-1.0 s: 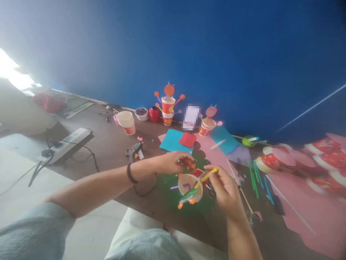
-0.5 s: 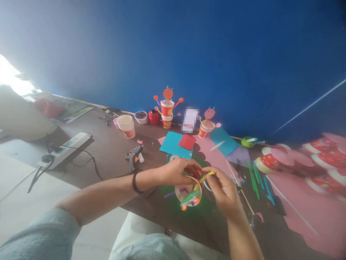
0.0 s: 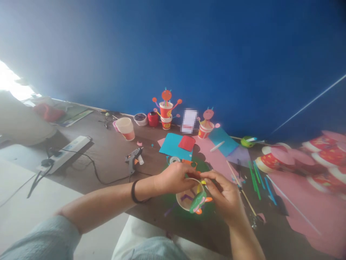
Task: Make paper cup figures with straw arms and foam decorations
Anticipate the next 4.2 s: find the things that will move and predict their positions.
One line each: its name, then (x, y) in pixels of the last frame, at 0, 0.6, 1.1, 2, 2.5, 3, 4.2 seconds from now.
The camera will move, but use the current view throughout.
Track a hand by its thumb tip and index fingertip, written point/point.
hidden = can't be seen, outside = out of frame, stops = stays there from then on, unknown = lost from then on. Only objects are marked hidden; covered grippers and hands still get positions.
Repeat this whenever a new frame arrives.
paper cup figure with green foam head and straw arms: (191, 197) (190, 192) (189, 196) (191, 184) (190, 176) (185, 180) (177, 180)
left hand: (195, 182)/(201, 181) (191, 178)/(196, 180) (193, 182)/(195, 183) (191, 170)/(194, 172) (191, 161)/(191, 164) (187, 164)/(188, 165) (181, 167)/(180, 171)
right hand: (205, 179)/(200, 177) (198, 184)/(199, 180) (199, 187)/(198, 187) (204, 167)/(200, 173) (195, 185)/(199, 165) (192, 187)/(196, 168) (184, 181)/(180, 168)

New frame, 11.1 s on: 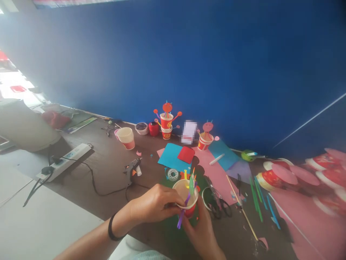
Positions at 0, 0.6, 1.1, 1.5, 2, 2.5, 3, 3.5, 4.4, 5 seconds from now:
paper cup figure with green foam head and straw arms: (185, 198) (185, 191) (185, 189) (186, 186) (186, 188) (186, 189) (187, 195) (186, 192) (188, 201) (187, 198)
left hand: (180, 213)/(184, 208) (178, 202)/(181, 203) (178, 202)/(180, 199) (177, 193)/(181, 192) (183, 195)/(187, 195) (184, 197)/(189, 200) (184, 195)/(187, 191) (185, 203)/(187, 198) (186, 205)/(189, 206) (183, 203)/(185, 203)
right hand: (182, 214)/(191, 191) (214, 186)/(214, 187) (215, 185)/(213, 188) (202, 192)/(200, 194) (190, 193)/(190, 198) (190, 193)/(192, 200) (191, 193)/(191, 195) (192, 199)/(191, 199) (193, 205)/(190, 204) (191, 204)/(188, 207)

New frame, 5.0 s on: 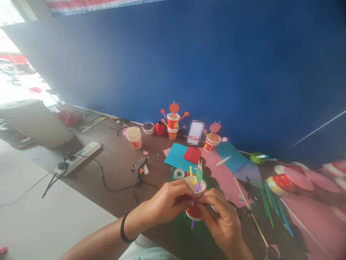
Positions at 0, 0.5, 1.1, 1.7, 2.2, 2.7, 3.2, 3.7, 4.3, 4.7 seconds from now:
left hand: (192, 202)/(194, 202) (194, 208)/(196, 206) (194, 213)/(197, 207) (194, 215)/(195, 213) (194, 214)/(198, 214) (194, 213)/(197, 212) (193, 210)/(196, 212) (196, 207)/(197, 198) (193, 204)/(201, 206) (195, 207)/(203, 209)
right hand: (199, 204)/(197, 206) (200, 208)/(199, 213) (201, 206)/(200, 211) (203, 210)/(198, 214) (204, 212)/(197, 216) (201, 212)/(198, 214) (201, 214)/(199, 210) (204, 210)/(202, 208) (202, 208)/(202, 204) (202, 210)/(201, 209)

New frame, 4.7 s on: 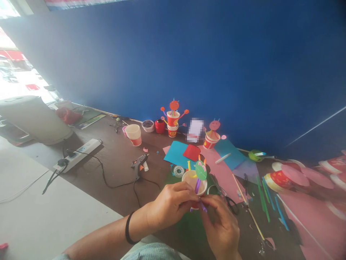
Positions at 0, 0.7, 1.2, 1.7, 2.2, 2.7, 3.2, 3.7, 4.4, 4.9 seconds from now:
paper cup figure with green foam head and straw arms: (195, 188) (195, 186) (195, 186) (194, 186) (194, 188) (198, 186) (198, 186) (200, 186) stops
left hand: (194, 201)/(202, 203) (195, 202)/(201, 202) (194, 202)/(200, 203) (195, 202)/(201, 203) (195, 198)/(204, 197) (203, 198)/(208, 196) (203, 201)/(207, 199) (202, 200)/(206, 201) (201, 200)/(203, 203) (201, 200)/(203, 204)
right hand: (201, 205)/(200, 203) (201, 208)/(200, 203) (202, 208)/(202, 204) (204, 206)/(204, 203) (207, 205)/(208, 201) (208, 206)/(207, 203) (207, 209)/(208, 204) (209, 212)/(208, 207) (206, 213)/(205, 211) (205, 213)/(204, 211)

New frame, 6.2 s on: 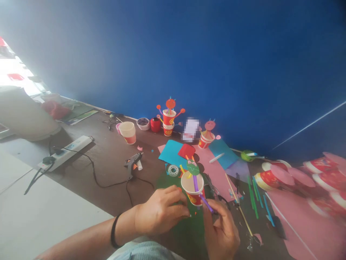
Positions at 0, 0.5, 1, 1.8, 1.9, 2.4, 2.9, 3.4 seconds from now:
left hand: (184, 213)/(189, 217) (188, 207)/(184, 208) (195, 199)/(192, 196) (195, 201)/(195, 202) (194, 202)/(194, 202) (195, 207)/(194, 203) (195, 205)/(192, 201) (188, 186)/(197, 178)
right hand: (206, 207)/(207, 204) (206, 207)/(207, 205) (202, 206)/(203, 204) (201, 208)/(202, 202) (199, 209)/(200, 200) (197, 208)/(194, 201) (198, 203)/(193, 196) (194, 194)/(203, 178)

